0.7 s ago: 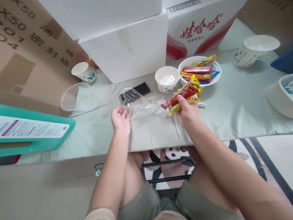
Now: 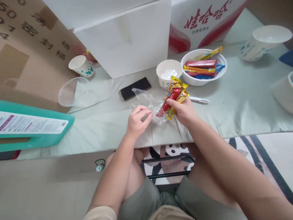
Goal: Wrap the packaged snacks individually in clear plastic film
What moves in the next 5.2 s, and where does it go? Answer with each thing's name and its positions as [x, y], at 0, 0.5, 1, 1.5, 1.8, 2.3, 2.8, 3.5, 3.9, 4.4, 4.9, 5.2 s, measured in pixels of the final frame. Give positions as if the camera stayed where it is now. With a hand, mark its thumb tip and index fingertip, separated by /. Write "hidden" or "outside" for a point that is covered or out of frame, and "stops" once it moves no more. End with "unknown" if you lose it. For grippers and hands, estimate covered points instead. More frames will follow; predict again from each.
clear plastic film: [150, 107] [149, 110] [152, 110] [152, 111] [154, 115] [155, 113] [153, 116] [150, 117] [156, 120] [156, 127] [161, 122] [162, 123]
bunch of yellow and red snack sticks: [173, 98] [174, 99] [179, 98] [201, 50] [205, 65] stops
left hand: [151, 113]/[152, 114] [146, 108]/[148, 110] [138, 105]/[139, 108] [139, 105]/[141, 109] [141, 108]/[144, 112] [138, 116]/[142, 115] [115, 123]/[122, 115] [119, 131]/[121, 132] [128, 122]/[127, 125] [132, 118]/[132, 119] [135, 114]/[136, 115] [138, 115]/[138, 116]
right hand: [166, 99]/[170, 93] [168, 100]/[169, 96] [174, 97]/[173, 93] [194, 63]/[202, 41] [156, 124]/[158, 103] [175, 111]/[170, 107] [193, 109]/[188, 119] [178, 126]/[178, 128] [186, 110]/[185, 110] [178, 119]/[179, 112] [189, 117]/[190, 109] [186, 117]/[187, 108]

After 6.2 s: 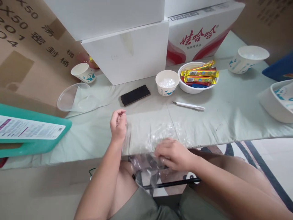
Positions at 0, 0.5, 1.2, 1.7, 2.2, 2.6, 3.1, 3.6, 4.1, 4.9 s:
clear plastic film: [158, 150] [160, 128] [161, 132] [160, 121] [159, 120] [160, 125] [161, 118] [161, 120] [159, 81] hidden
left hand: [125, 114]/[126, 112] [154, 127]/[162, 119] [147, 119]/[148, 121] [147, 119]/[143, 109] [154, 119]/[152, 114] [150, 118]/[149, 118] [151, 122]/[151, 115] [162, 119]/[163, 120] [156, 85]/[156, 87] [179, 72]/[179, 74]
right hand: [160, 158]/[157, 162] [167, 118]/[165, 118] [174, 119]/[172, 122] [167, 119]/[172, 105] [164, 121]/[171, 122] [168, 118]/[168, 119] [167, 122]/[171, 112] [161, 124]/[165, 124] [168, 120]/[168, 118] [167, 116]/[165, 114]

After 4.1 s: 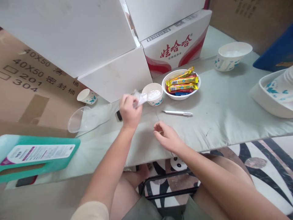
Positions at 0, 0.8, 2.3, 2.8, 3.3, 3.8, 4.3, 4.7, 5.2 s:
clear plastic film: [141, 98] hidden [155, 95] [155, 95] [155, 95] hidden hidden hidden hidden
bunch of yellow and red snack sticks: [182, 82] [182, 82] [182, 82] [182, 82] [182, 82] [182, 82] [187, 77] [215, 64] [231, 63]
white plastic bowl of snacks: [181, 85] [181, 85] [181, 85] [181, 85] [181, 85] [181, 85] [183, 79] [211, 67] [229, 65]
paper cup with teal leaf print: [232, 56] [232, 56] [232, 56] [232, 56] [232, 56] [232, 56] [232, 56] [232, 56] [232, 34]
left hand: [139, 103]/[137, 105] [159, 87]/[161, 87] unknown

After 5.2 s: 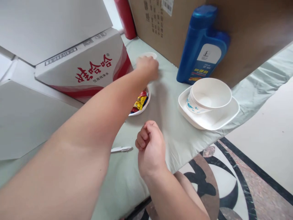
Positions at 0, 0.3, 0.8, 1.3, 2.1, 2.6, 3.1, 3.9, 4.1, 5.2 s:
bunch of yellow and red snack sticks: [141, 101] [141, 101] [146, 84] [150, 61] [148, 57] stops
white plastic bowl of snacks: [139, 103] [139, 103] [143, 88] [147, 63] stops
paper cup with teal leaf print: [83, 137] [83, 137] [83, 137] [83, 137] [104, 123] [163, 72] stops
paper cup with teal leaf print: [149, 59] [132, 53] [132, 53] [132, 53] [132, 53] [132, 53] [132, 53] hidden hidden hidden
left hand: [156, 76]/[156, 71] [148, 78]/[147, 75] [152, 102]/[157, 86] [159, 86]/[161, 65] [110, 134]/[108, 120] [164, 86]/[171, 74] [114, 143]/[116, 127] outside outside outside
right hand: [145, 128]/[148, 132] [144, 128]/[145, 133] [125, 137]/[129, 143] [135, 131]/[137, 138] [110, 147]/[113, 154] [152, 126]/[153, 132] [135, 136]/[137, 141] [38, 213]/[51, 210] outside outside

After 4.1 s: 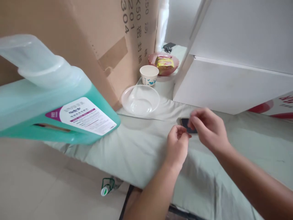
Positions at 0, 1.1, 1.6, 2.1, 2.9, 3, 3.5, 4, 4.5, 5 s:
empty paper cup with teal leaf print: [149, 76] [151, 64] [151, 55] [230, 161] [263, 172] [268, 178] [249, 157] [240, 137] [247, 140] [247, 140]
pink scalloped dish of snack packets: [163, 64] [166, 71] [172, 62] [171, 102] outside outside outside outside stops
black smartphone: [188, 125] [188, 125] [188, 125] [188, 125] [188, 125] [188, 125] [188, 125] [188, 125] [200, 122] [194, 117]
white pen-shaped craft knife: [269, 171] [269, 171] [269, 171] [269, 171] [269, 171] [269, 171] [269, 171] [269, 171] [256, 163] [250, 166]
yellow wafer packet: [165, 62] hidden hidden [187, 96] outside outside outside outside stops
left hand: [188, 133]/[187, 132] [172, 124]/[171, 128] [177, 125]/[173, 130] [164, 124]/[163, 130] [267, 178]/[257, 161] [273, 200]/[268, 171] [252, 174]/[242, 168] [242, 153]/[237, 145] [200, 130]/[195, 115] [196, 129]/[189, 117]
right hand: [190, 116]/[191, 118] [157, 63]/[158, 59] [156, 50]/[160, 43] [219, 120]/[208, 117] [289, 163]/[277, 158] [287, 167]/[280, 158] [288, 177]/[283, 163] outside [274, 177]/[268, 165] [265, 174]/[259, 163]

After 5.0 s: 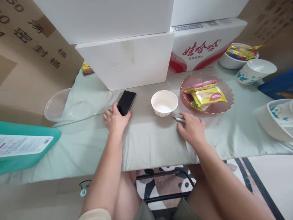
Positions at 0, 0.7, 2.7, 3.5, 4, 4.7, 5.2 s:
empty paper cup with teal leaf print: [164, 103] [159, 100] stops
white pen-shaped craft knife: [180, 120] [189, 121] [188, 121] [172, 129] [190, 121] [176, 123] [177, 121]
yellow wafer packet: [209, 96] [209, 96] [152, 121] [151, 127] [164, 142] [157, 126] [147, 122]
left hand: [130, 112]/[119, 105] [157, 112]/[155, 107] [145, 125]/[148, 116] [152, 130]/[150, 120] [164, 150]/[164, 127] [151, 129]/[140, 116] [148, 124]/[137, 116]
right hand: [181, 122]/[179, 116] [181, 120]/[178, 112] [180, 128]/[183, 128] [158, 128]/[163, 130] [172, 125]/[172, 119] [160, 134]/[159, 124] [169, 124]/[168, 125]

